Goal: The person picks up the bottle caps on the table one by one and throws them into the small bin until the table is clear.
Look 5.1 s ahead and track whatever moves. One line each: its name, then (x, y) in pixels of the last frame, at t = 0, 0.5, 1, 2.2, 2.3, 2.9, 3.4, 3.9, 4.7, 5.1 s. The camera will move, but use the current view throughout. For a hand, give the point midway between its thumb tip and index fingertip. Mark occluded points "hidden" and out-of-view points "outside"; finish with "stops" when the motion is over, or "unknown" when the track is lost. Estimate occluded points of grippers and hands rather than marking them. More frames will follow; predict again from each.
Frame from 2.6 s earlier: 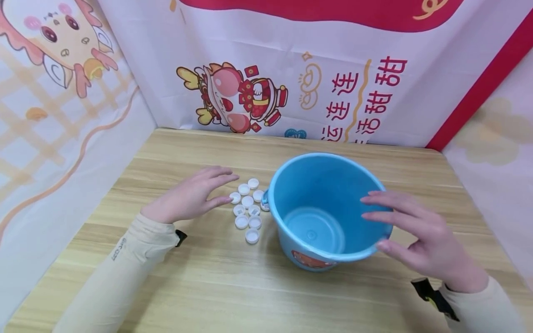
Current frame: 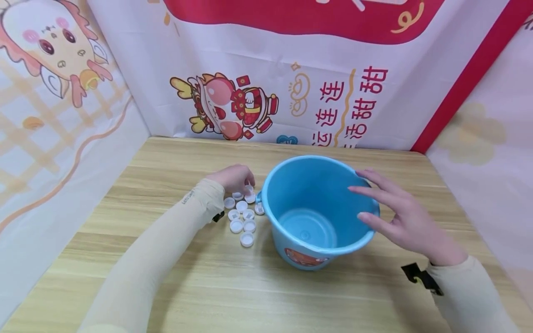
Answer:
white bottle cap: (248, 190) (248, 191) (247, 192) (277, 155) (285, 156) (307, 155) (321, 151) (282, 223) stops
left hand: (249, 191) (247, 190) (248, 196) (278, 161) (286, 163) (309, 161) (323, 158) (327, 158) (243, 168) (234, 188)
right hand: (349, 206) (351, 226) (353, 229) stops

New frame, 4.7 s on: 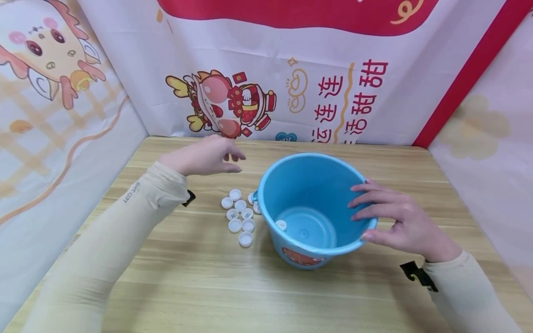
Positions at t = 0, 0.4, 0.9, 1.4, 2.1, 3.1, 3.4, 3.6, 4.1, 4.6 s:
white bottle cap: (235, 194) (235, 194) (237, 194) (238, 193) (238, 195) (239, 195) (239, 194) (238, 194) (238, 162) (295, 136)
left hand: (240, 168) (232, 188) (236, 195) (237, 196) (237, 196) (237, 196) (237, 196) (237, 196) (240, 166) (295, 144)

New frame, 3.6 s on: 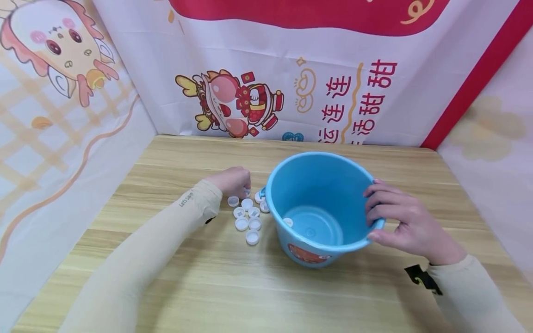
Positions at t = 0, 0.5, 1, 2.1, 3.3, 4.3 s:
white bottle cap: (246, 192) (246, 160) (306, 134) (348, 151) (295, 212) (295, 212)
left hand: (244, 195) (248, 164) (305, 142) (349, 161) (265, 147) (231, 206)

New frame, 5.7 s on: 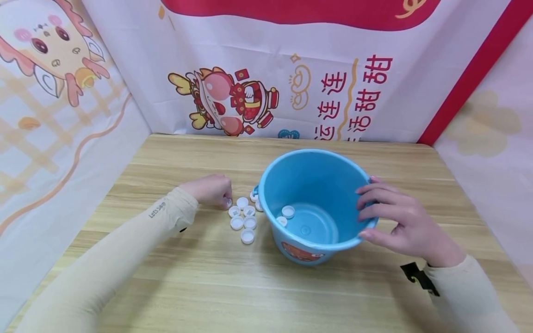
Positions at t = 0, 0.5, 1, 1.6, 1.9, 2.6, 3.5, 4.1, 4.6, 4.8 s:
white bottle cap: (228, 202) (228, 202) (222, 187) (274, 138) (314, 142) (312, 212) stops
left hand: (222, 205) (224, 206) (222, 189) (274, 146) (314, 153) (345, 168) (290, 128) (246, 169) (254, 197) (254, 199)
right hand: (354, 229) (343, 249) stops

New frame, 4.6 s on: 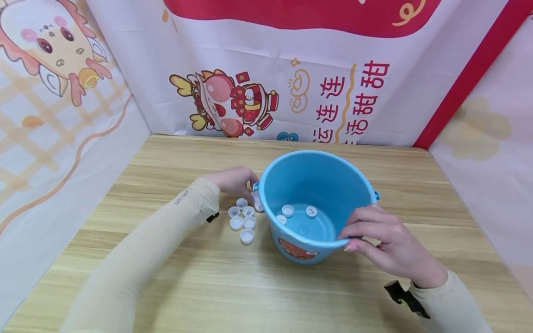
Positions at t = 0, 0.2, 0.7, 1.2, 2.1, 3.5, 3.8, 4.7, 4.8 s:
white bottle cap: (255, 196) (256, 197) hidden hidden hidden (311, 151) (341, 156) (301, 211) (301, 211)
left hand: (254, 198) (253, 199) (254, 199) (260, 199) (262, 198) (313, 160) (346, 167) (325, 151) (308, 143)
right hand: (339, 245) (339, 245) (337, 245) (336, 244) (338, 245) (352, 242) stops

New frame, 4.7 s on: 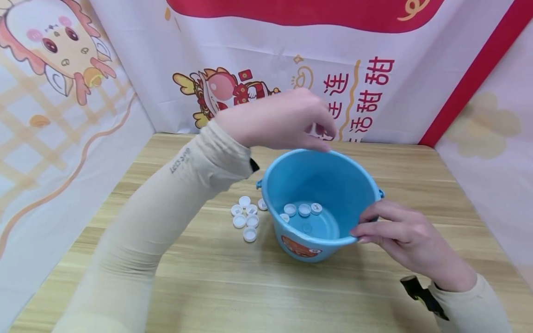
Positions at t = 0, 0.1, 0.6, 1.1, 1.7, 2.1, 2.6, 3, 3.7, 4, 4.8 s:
white bottle cap: (262, 203) (262, 203) (262, 203) (262, 203) (256, 205) (248, 204) (243, 205) (243, 206) (245, 205) (246, 205) (251, 148)
left hand: (327, 149) (310, 141) (249, 156) (260, 201) (261, 207) (249, 209) (243, 210) (243, 210) (244, 210) (244, 210) (254, 155)

